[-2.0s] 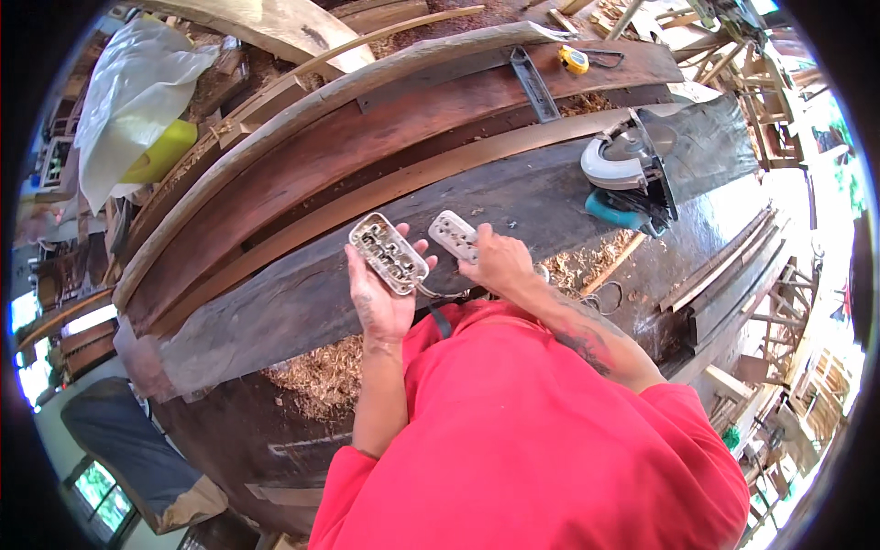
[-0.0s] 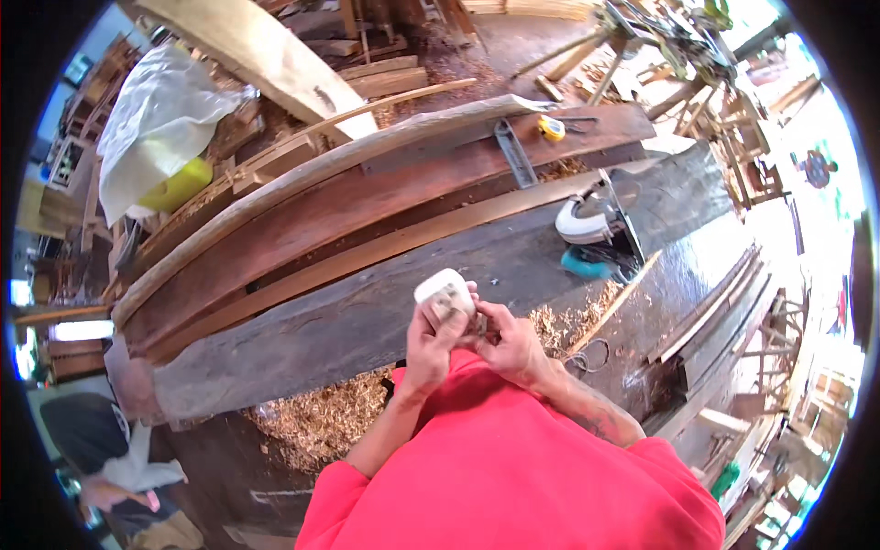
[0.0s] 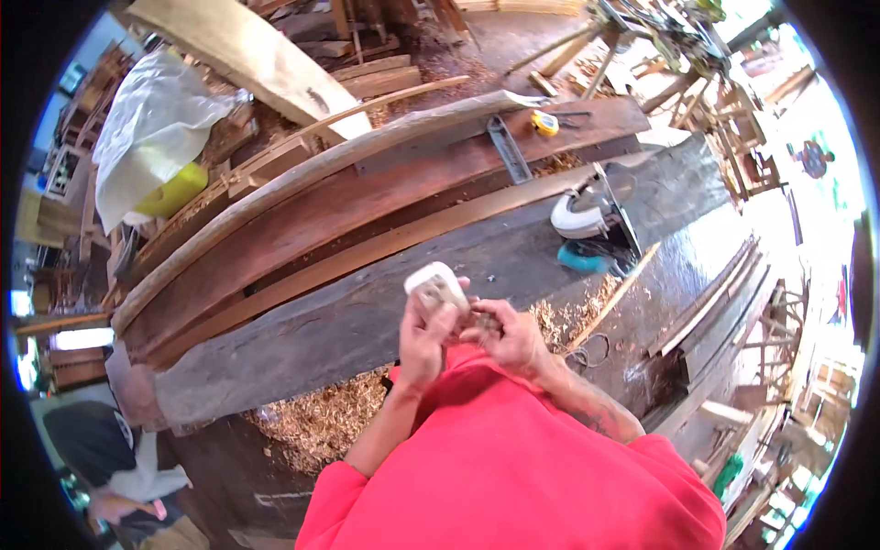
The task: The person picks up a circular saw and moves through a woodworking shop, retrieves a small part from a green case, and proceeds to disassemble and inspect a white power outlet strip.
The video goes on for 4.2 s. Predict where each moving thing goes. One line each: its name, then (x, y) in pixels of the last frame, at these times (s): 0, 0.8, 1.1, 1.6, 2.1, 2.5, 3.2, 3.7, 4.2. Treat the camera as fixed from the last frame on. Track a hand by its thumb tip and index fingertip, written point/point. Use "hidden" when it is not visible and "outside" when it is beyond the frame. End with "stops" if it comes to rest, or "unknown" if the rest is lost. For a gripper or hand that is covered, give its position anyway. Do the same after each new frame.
white power strip body: (435, 289) (432, 306) (434, 306) (453, 284) stops
white socket faceplate: (441, 296) (435, 305) (437, 305) (458, 284) (448, 282) (456, 284) stops
small metal screwdriver bit: hidden hidden hidden (485, 291) (466, 274) stops
left hand: (449, 304)/(442, 275) (449, 311)/(439, 281) (444, 303)/(441, 281) (467, 290)/(462, 270) (454, 285)/(454, 265) (461, 285)/(459, 267) stops
right hand: (473, 328)/(480, 301) (491, 279)/(493, 274) (481, 286)/(485, 282) (466, 287)/(471, 281) (484, 286)/(478, 270) (480, 283)/(475, 270) (478, 281)/(480, 271) stops

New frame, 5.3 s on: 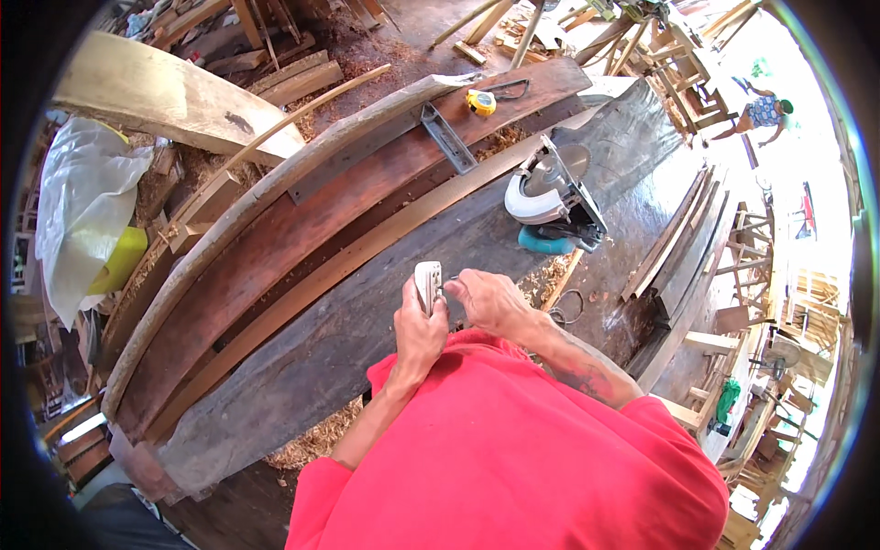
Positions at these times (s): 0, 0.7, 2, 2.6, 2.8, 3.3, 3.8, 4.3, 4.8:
white power strip body: (425, 287) (429, 289) (425, 297) (438, 297) (434, 299) (442, 295) stops
white socket faceplate: (433, 287) (437, 290) (432, 298) (446, 299) stops
small metal screwdriver bit: (443, 287) (447, 292) (443, 304) (453, 304) (453, 305) (453, 307) (454, 309) (457, 307) (462, 305)
left hand: (438, 298)/(423, 275) (442, 303)/(424, 275) (439, 307)/(432, 291) (446, 312)/(434, 280) (448, 313)/(445, 291) (449, 310)/(442, 279) (446, 322)/(442, 288) stops
right hand: (453, 287)/(465, 290) (458, 296)/(467, 291) (452, 315)/(455, 302) (462, 297)/(460, 310) (465, 320)/(463, 307) (467, 303)/(468, 303) (455, 306)/(457, 317) (460, 318)/(457, 309) (464, 306)/(462, 304)

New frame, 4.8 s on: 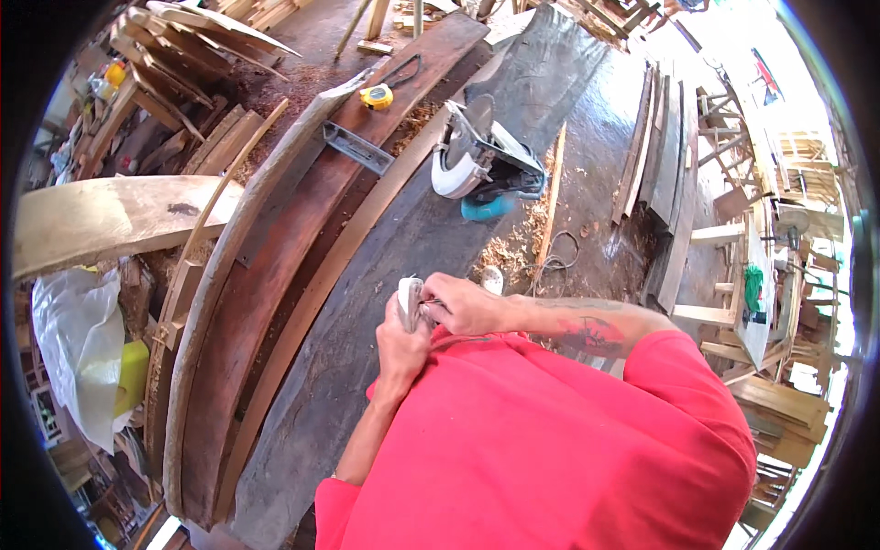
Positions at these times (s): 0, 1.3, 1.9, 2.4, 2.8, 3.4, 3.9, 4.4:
right hand: (427, 304)/(426, 301) (427, 302)/(429, 312) (427, 317)/(420, 308) (424, 299)/(428, 297) (435, 313)/(430, 303) (436, 301)/(436, 295) (427, 300)/(428, 311) (442, 322)/(439, 311)

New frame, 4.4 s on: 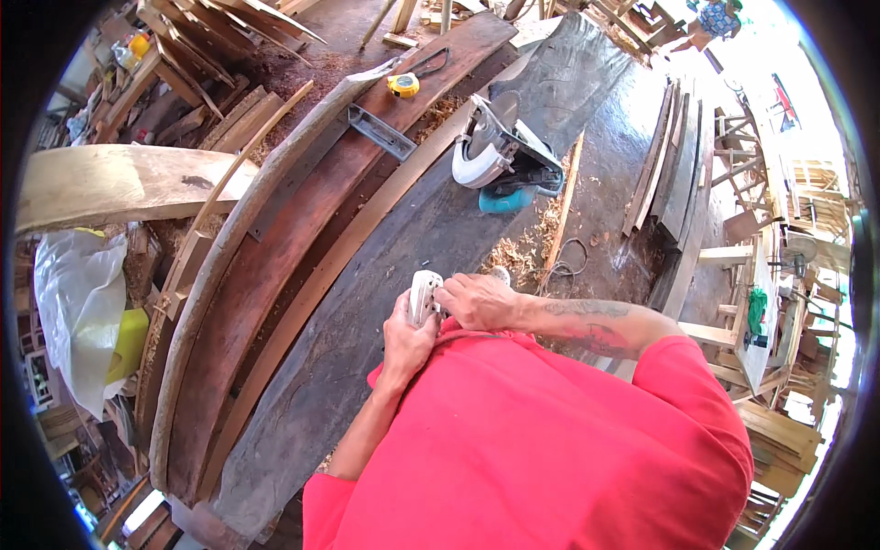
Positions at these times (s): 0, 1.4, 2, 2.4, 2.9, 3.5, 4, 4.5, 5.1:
white power strip body: (422, 296) (373, 296) (392, 288) (391, 289) (381, 291) (384, 291) (386, 288) (384, 290) (394, 288)
white socket faceplate: (429, 293) (376, 294) (396, 286) (395, 287) (385, 289) (389, 289) (395, 285) (390, 288) (402, 285)
small metal screwdriver bit: hidden (394, 302) hidden hidden hidden hidden (409, 300) (414, 302) (416, 301)
left hand: (434, 312)/(418, 289) (351, 298)/(373, 276) (372, 287)/(390, 272) (373, 288)/(391, 273) (389, 297)/(385, 276) (405, 306)/(385, 277) (409, 305)/(383, 274) (406, 307)/(382, 278) (418, 309)/(390, 275)
right hand: (449, 311)/(448, 299) (404, 307)/(408, 303) (401, 296)/(410, 296) (400, 296)/(409, 293) (430, 295)/(410, 282) (415, 306)/(412, 297) (415, 306)/(427, 303) (420, 311)/(420, 291) (431, 307)/(442, 303)

